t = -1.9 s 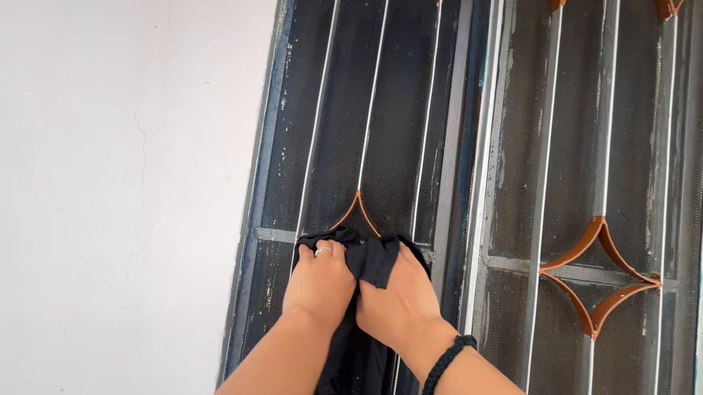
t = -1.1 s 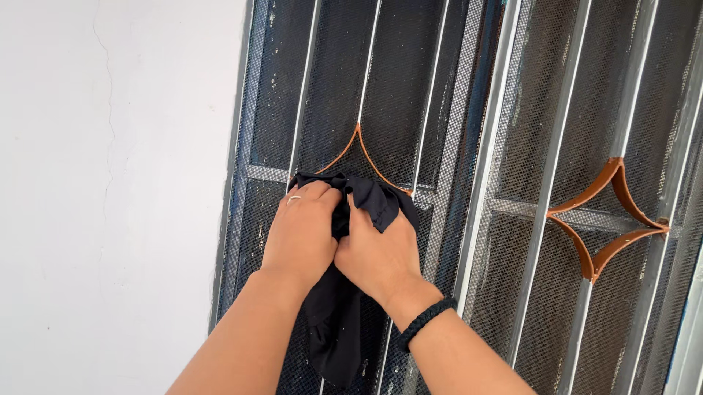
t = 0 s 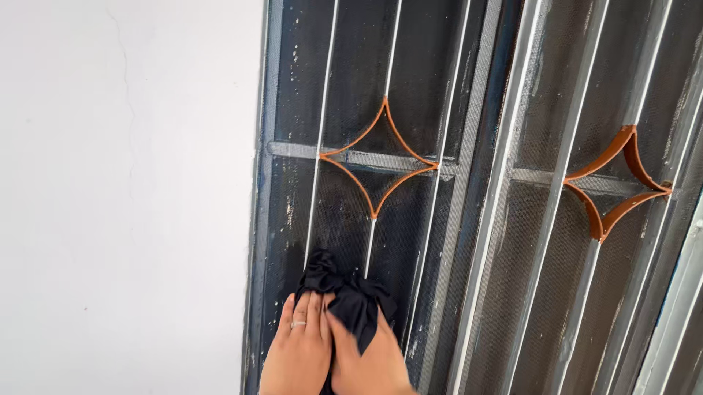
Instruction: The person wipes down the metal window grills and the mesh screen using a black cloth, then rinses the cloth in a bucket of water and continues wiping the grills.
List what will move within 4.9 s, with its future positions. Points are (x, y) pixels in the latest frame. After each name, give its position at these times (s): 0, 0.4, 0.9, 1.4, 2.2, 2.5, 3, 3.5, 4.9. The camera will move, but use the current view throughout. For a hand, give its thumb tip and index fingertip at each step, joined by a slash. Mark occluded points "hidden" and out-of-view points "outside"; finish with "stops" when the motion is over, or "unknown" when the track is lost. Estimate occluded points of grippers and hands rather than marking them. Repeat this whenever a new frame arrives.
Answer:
black cloth: (346, 298) (332, 229) (336, 288) (324, 376) outside (415, 321) (415, 307) outside outside
left hand: (321, 331)/(317, 297) (304, 255)/(295, 202) (296, 317)/(293, 305) outside/(281, 389) outside (411, 336)/(394, 304) (396, 360)/(401, 325) outside outside
right hand: (337, 336)/(327, 297) (349, 250)/(341, 189) (329, 301)/(331, 253) outside/(320, 341) outside (410, 318)/(458, 275) (407, 316)/(424, 271) outside/(406, 362) outside

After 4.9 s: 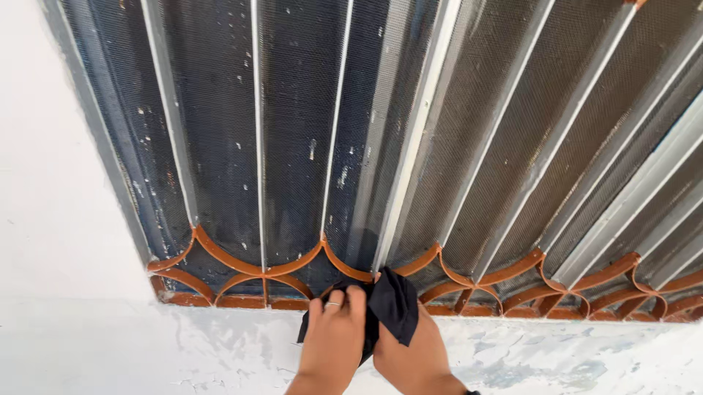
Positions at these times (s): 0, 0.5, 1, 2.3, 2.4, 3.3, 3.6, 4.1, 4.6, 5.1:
black cloth: (376, 307) (376, 308) (347, 306) (249, 308) (249, 312) (266, 320) (261, 336) outside outside outside
left hand: (351, 325)/(349, 291) (353, 336)/(368, 313) (327, 330)/(317, 274) (244, 333)/(224, 278) (234, 331)/(230, 280) (251, 330)/(250, 303) (238, 340)/(248, 308) outside/(219, 383) outside outside
right hand: (385, 325)/(377, 276) (384, 336)/(374, 282) (353, 327)/(340, 272) (272, 322)/(291, 265) (273, 329)/(291, 260) (277, 368)/(291, 306) (276, 364)/(282, 299) outside/(254, 388) outside outside

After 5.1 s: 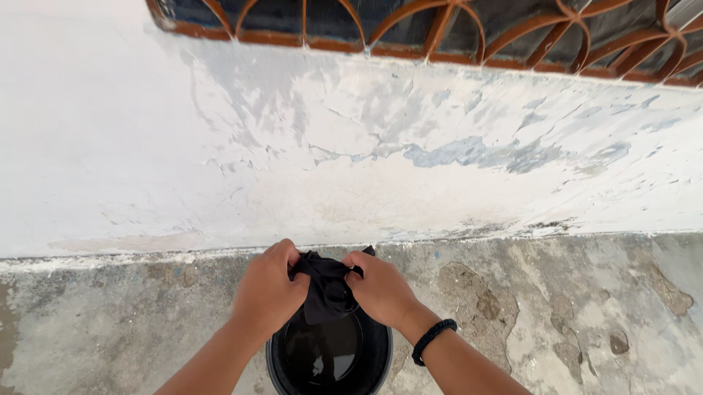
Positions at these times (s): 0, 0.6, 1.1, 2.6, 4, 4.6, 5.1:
black cloth: (324, 285) (329, 294) (305, 289) (327, 314) (326, 307) (314, 309) (313, 309)
left hand: (300, 274)/(293, 264) (305, 294)/(306, 280) (318, 322)/(320, 304) (323, 323)/(318, 307) (315, 314)/(320, 302) (312, 293)/(319, 299) (300, 292)/(316, 297)
right hand: (351, 278)/(348, 273) (361, 297)/(358, 297) (342, 310)/(337, 299) (334, 312)/(331, 305) (346, 297)/(332, 307) (313, 304)/(313, 299) (321, 305)/(319, 301)

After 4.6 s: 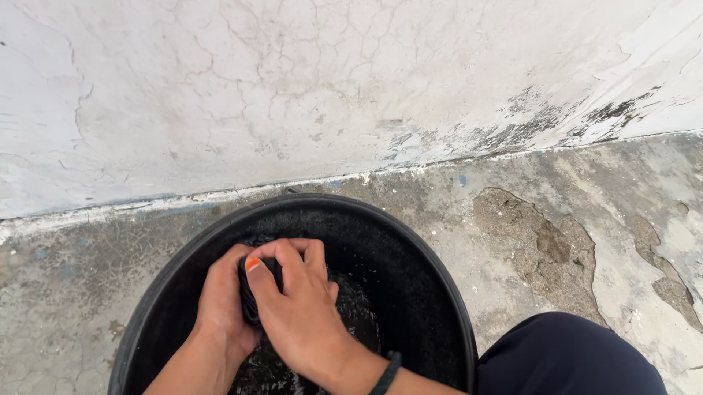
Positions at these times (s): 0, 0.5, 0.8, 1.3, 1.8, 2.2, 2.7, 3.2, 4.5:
black cloth: (259, 283) (257, 284) (239, 338) (279, 271) (290, 272) (267, 112) hidden hidden hidden
left hand: (255, 249)/(273, 260) (215, 243)/(263, 252) (215, 267)/(276, 251) (261, 257)/(279, 269) (260, 249)/(286, 257) (200, 41)/(222, 63) unknown
right hand: (249, 266)/(254, 256) (276, 266)/(271, 262) (206, 359)/(197, 316) (245, 262)/(268, 289) (286, 220)/(282, 234) (254, 51)/(271, 65) unknown

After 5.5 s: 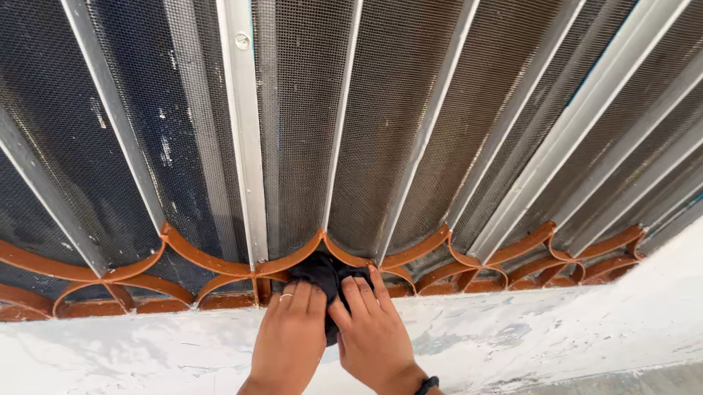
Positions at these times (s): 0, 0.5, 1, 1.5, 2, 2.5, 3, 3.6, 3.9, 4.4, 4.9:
black cloth: (327, 280) (321, 281) (280, 299) (329, 308) (465, 284) (598, 257) (670, 205) outside outside (605, 189) (576, 241)
left hand: (316, 315)/(316, 301) (314, 314)/(310, 299) (251, 309)/(254, 308) (307, 317)/(303, 301) (451, 306)/(445, 285) (593, 288)/(579, 258) (649, 245)/(632, 202) outside (702, 85)/outside (568, 224)/(598, 188) (569, 274)/(565, 263)
right hand: (343, 331)/(336, 302) (330, 324)/(329, 305) (315, 356)/(292, 292) (355, 355)/(338, 314) (492, 310)/(494, 268) (609, 282)/(636, 238) (673, 238)/outside outside outside (616, 220)/(643, 180) (589, 292)/(591, 255)

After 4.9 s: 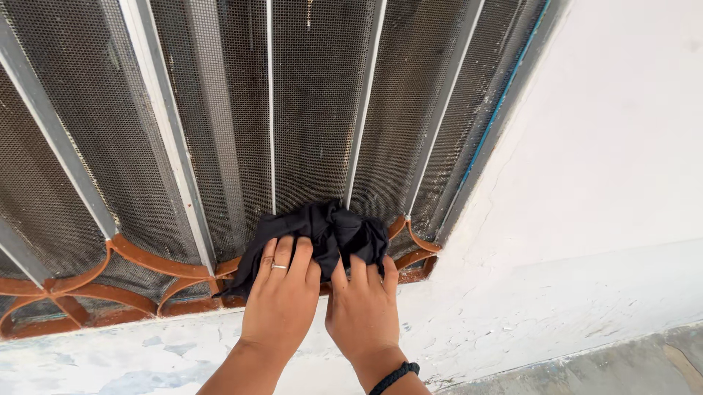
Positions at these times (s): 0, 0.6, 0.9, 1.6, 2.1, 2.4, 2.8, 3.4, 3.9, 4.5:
black cloth: (321, 235) (323, 233) (329, 233) (399, 205) (390, 233) (406, 225) (476, 4) (374, 80) (403, 37) outside
left hand: (305, 275)/(304, 262) (303, 274)/(307, 260) (313, 279)/(320, 261) (392, 262)/(381, 227) (378, 270)/(376, 248) (380, 253)/(364, 220) (468, 25)/outside (379, 131)/(375, 72) (407, 108)/(389, 59) outside
right hand: (337, 293)/(337, 251) (339, 261)/(348, 249) (351, 274)/(350, 242) (431, 239)/(434, 191) (410, 276)/(421, 234) (457, 225)/(448, 213) (575, 1)/outside (405, 108)/(426, 33) (465, 71)/(459, 48) outside

